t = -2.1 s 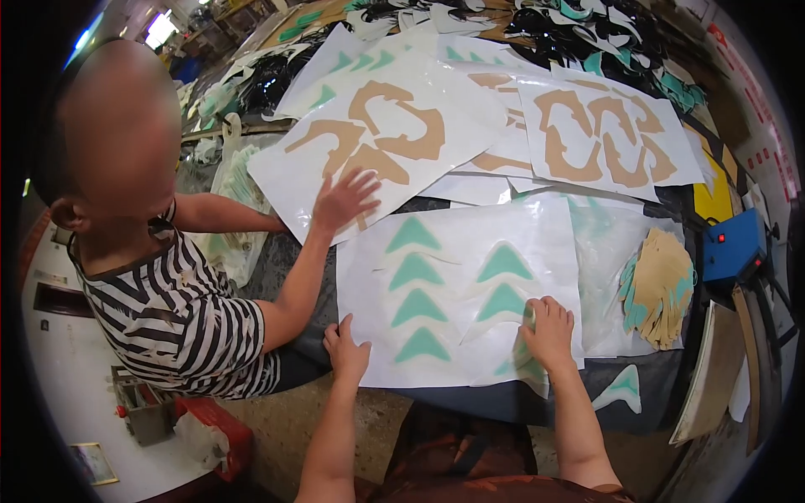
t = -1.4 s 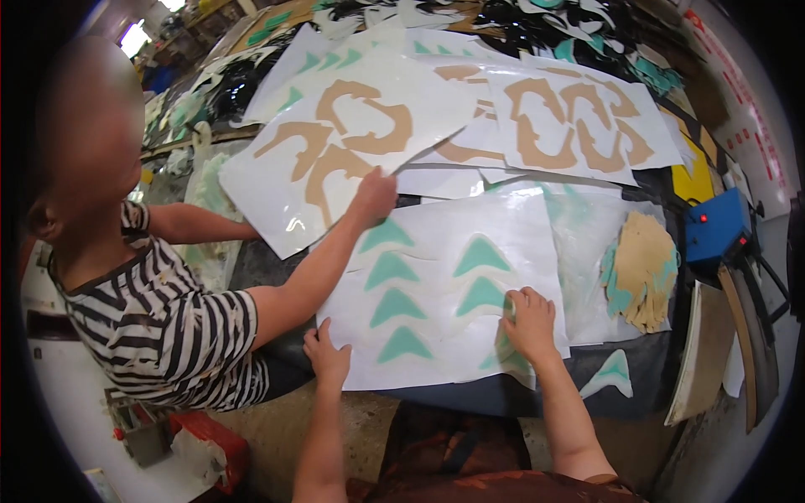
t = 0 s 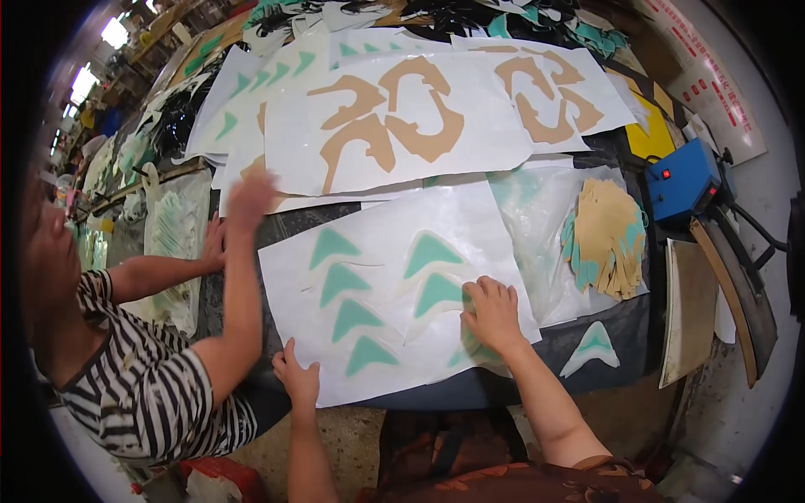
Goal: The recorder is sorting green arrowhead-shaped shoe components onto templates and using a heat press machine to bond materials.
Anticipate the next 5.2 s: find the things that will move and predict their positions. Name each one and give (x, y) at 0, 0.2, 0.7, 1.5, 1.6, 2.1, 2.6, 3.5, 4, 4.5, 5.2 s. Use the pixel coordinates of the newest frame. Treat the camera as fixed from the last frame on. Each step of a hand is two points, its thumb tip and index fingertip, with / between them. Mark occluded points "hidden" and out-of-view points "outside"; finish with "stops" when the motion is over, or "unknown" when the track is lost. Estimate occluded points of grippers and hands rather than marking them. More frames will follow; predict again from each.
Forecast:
green arrowhead shoe piece: (332, 244) (332, 244) (332, 244) (332, 244) (332, 244) (332, 244) (332, 244) (320, 232) (323, 339) (318, 322) (321, 322)
left hand: (315, 368)/(290, 340) (314, 368)/(290, 340) (313, 367)/(289, 341) (301, 287)/(298, 274) (300, 275)/(299, 263) (321, 245)/(324, 237) (322, 248)/(326, 239) (306, 255)/(318, 234) (316, 337)/(317, 334) (313, 326)/(311, 322) (315, 325)/(313, 321)
right hand: (468, 315)/(470, 288) (469, 314)/(470, 288) (472, 312)/(472, 288) (350, 230)/(356, 221) (344, 228)/(352, 219) (344, 230)/(354, 221) (344, 232)/(352, 229) (353, 223)/(357, 221) (343, 267)/(345, 256) (347, 262)/(349, 258) (345, 270)/(353, 257)

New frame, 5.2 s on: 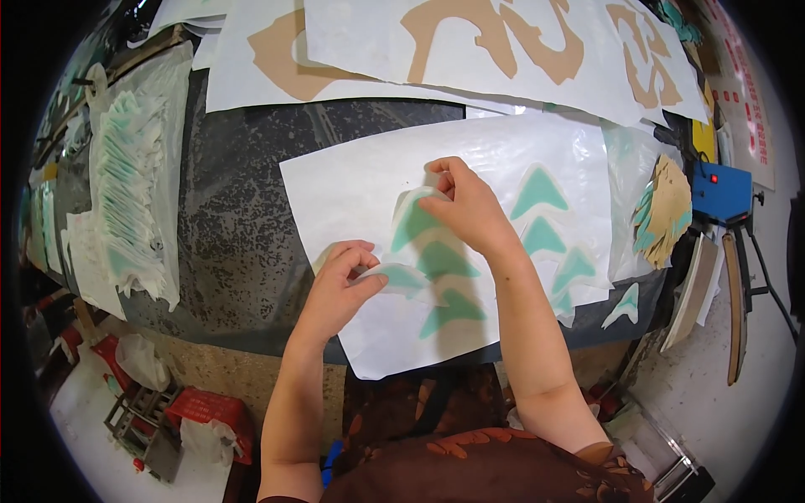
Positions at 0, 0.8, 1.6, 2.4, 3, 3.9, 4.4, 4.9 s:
green arrowhead shoe piece: (398, 278) hidden (411, 328) (413, 330) (415, 330) (436, 410) (411, 388) (425, 360)
green arrowhead shoe piece: (419, 216) (443, 329) hidden hidden hidden hidden hidden hidden
green arrowhead shoe piece: (441, 260) (441, 260) (441, 260) (441, 260) (439, 282) (440, 392) hidden hidden
left hand: (383, 280)/(376, 273) (433, 370)/(427, 360) (397, 335)/(394, 316) (401, 327)/(398, 317) (403, 327)/(399, 316) (438, 414)/(438, 406) (398, 386)/(389, 341) (419, 352)/(405, 293)
right hand: (429, 199)/(435, 180) (453, 322)/(451, 314) (443, 241)/(443, 227) (443, 234)/(443, 232) (452, 266)/(446, 249) (454, 391)/(449, 380) (469, 286)/(470, 267) (454, 283)/(454, 276)

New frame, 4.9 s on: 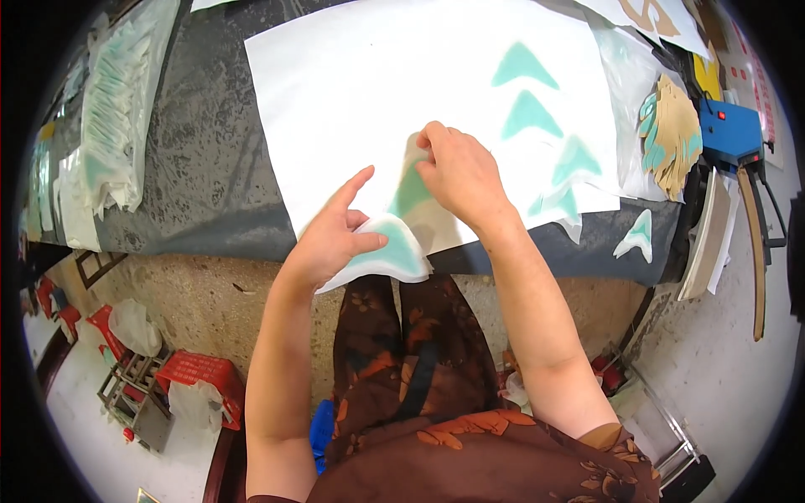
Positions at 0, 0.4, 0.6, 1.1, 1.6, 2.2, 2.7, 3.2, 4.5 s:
green arrowhead shoe piece: (390, 248) (388, 247) (381, 247) (389, 249) (245, 233) (102, 189) hidden hidden hidden
green arrowhead shoe piece: (413, 189) (415, 187) (448, 210) (422, 206) (255, 206) hidden hidden hidden hidden
green arrowhead shoe piece: (521, 65) (521, 65) (521, 65) (521, 65) (521, 65) (521, 65) (521, 65) (521, 65) (542, 66)
left hand: (384, 243)/(372, 175) (382, 242)/(371, 170) (374, 239)/(366, 177) (381, 260)/(371, 233) (252, 245)/(246, 228) (97, 190)/(98, 173) (84, 160)/(79, 150) (338, 143)/(346, 131) (451, 63)/(459, 58)
right hand: (429, 162)/(430, 154) (438, 155)/(436, 154) (475, 193)/(475, 193) (433, 173)/(436, 167) (254, 196)/(259, 190) (201, 192)/(204, 189) (230, 173)/(234, 169) (540, 52)/(538, 44) (558, 54)/(557, 56)

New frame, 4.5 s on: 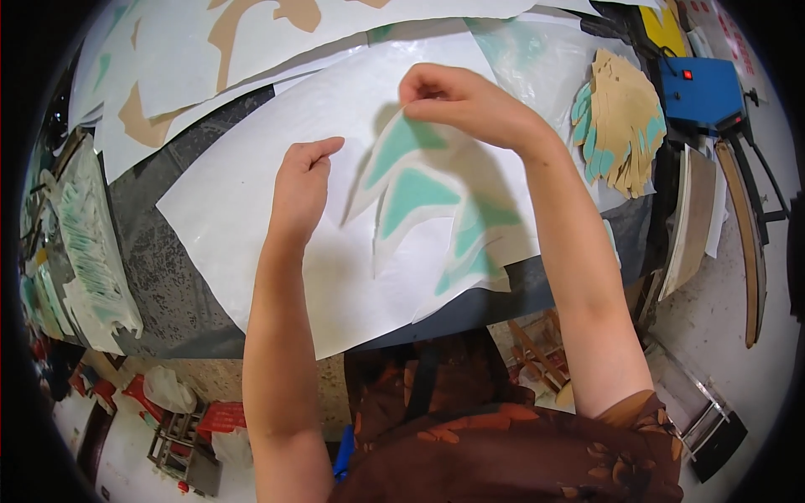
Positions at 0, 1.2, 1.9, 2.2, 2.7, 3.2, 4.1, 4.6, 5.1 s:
green arrowhead shoe piece: (399, 142) (382, 241) (359, 248) (354, 255) (349, 253) (322, 240) hidden hidden hidden
green arrowhead shoe piece: (414, 195) (360, 174) (348, 186) (353, 190) (347, 195) (351, 268) (345, 247) stops
green arrowhead shoe piece: (481, 218) (481, 218) (481, 218) (481, 218) (481, 218) (481, 218) (481, 218) (477, 217) (490, 237)
left hand: (322, 159)/(334, 143) (355, 260)/(355, 239) (336, 261)/(341, 243) (330, 259)/(337, 233) (337, 247)/(329, 242) (313, 235)/(327, 242) (330, 251)/(321, 233) (452, 244)/(433, 218) (466, 239)/(461, 234)
right hand: (416, 115)/(419, 114) (353, 141)/(353, 138) (357, 162)/(350, 145) (366, 206)/(352, 163) (359, 222)/(344, 150) (372, 280)/(325, 213) (511, 203)/(517, 184) (502, 205)/(508, 200) (516, 223)/(517, 223)

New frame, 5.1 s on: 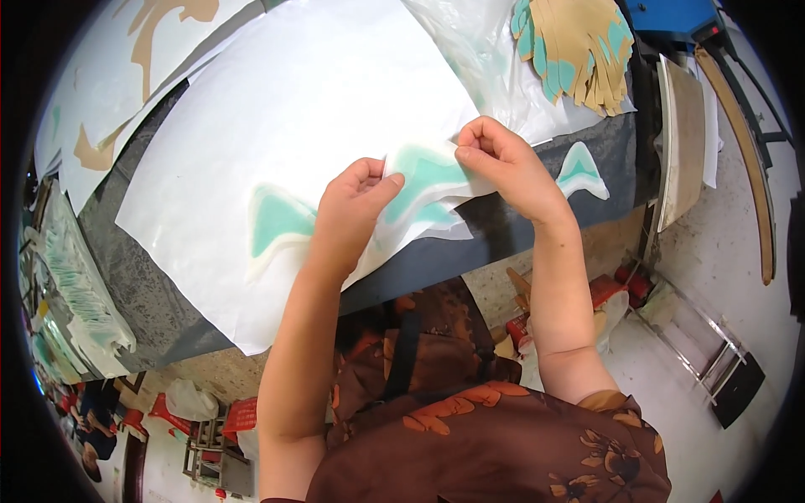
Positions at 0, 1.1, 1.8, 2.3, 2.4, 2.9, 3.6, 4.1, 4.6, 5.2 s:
green arrowhead shoe piece: (424, 171) (263, 302) (282, 334) (282, 337) (277, 336) (244, 341) (225, 344) (257, 378) (267, 361) (242, 335)
green arrowhead shoe piece: (431, 216) (431, 216) (359, 263) (288, 195) (285, 200) hidden hidden hidden hidden hidden
left hand: (401, 179)/(399, 176) (245, 325)/(243, 308) (264, 356)/(264, 341) (271, 358)/(270, 341) (267, 356)/(264, 336) (247, 356)/(245, 322) (256, 360)/(248, 311) (262, 365)/(242, 355) (271, 349)/(258, 336) (273, 343)/(274, 313)
right hand: (461, 152)/(463, 152) (416, 182)/(414, 173) (344, 239)/(325, 217) (270, 176)/(261, 163) (270, 172)/(262, 158) (262, 324)/(250, 288) (268, 337)/(251, 294) (283, 324)/(260, 290) (283, 329)/(272, 318) (303, 327)/(292, 329)

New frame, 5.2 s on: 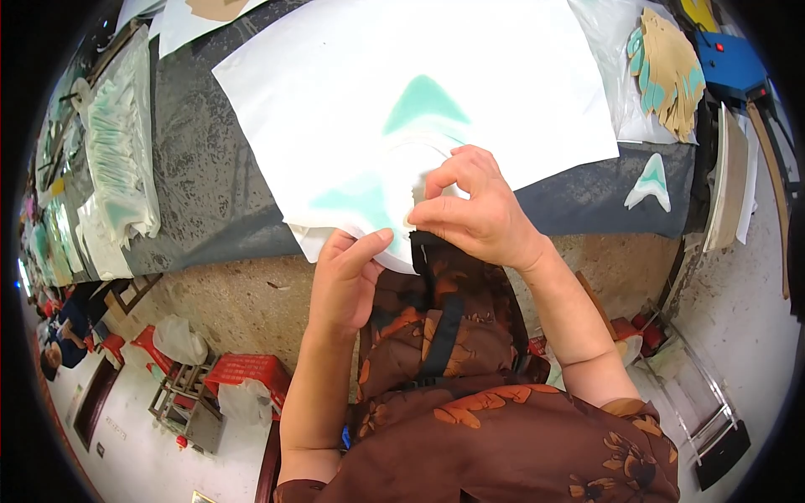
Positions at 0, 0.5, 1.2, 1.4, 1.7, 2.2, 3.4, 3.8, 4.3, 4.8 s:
green arrowhead shoe piece: (361, 204) (368, 202) (375, 207) (378, 212) (389, 222) (388, 233) (392, 223) (396, 221) (410, 219) (428, 228)
left hand: (384, 233)/(387, 206) (403, 234)/(396, 205) (403, 246)/(396, 211) (402, 257)/(400, 223) (403, 262)/(404, 234) (398, 275)/(401, 247) (415, 259)/(411, 244) (420, 259)/(415, 246) (427, 258)/(422, 244) (432, 268)/(431, 254)
right hand: (428, 223)/(424, 215) (429, 226)/(427, 221) (419, 204)/(425, 203) (422, 196)/(428, 196) (432, 181)/(437, 182) (450, 173)/(447, 170) (436, 212)/(440, 212) (438, 203)/(443, 204) (450, 196)/(454, 199) (497, 172)/(491, 174)

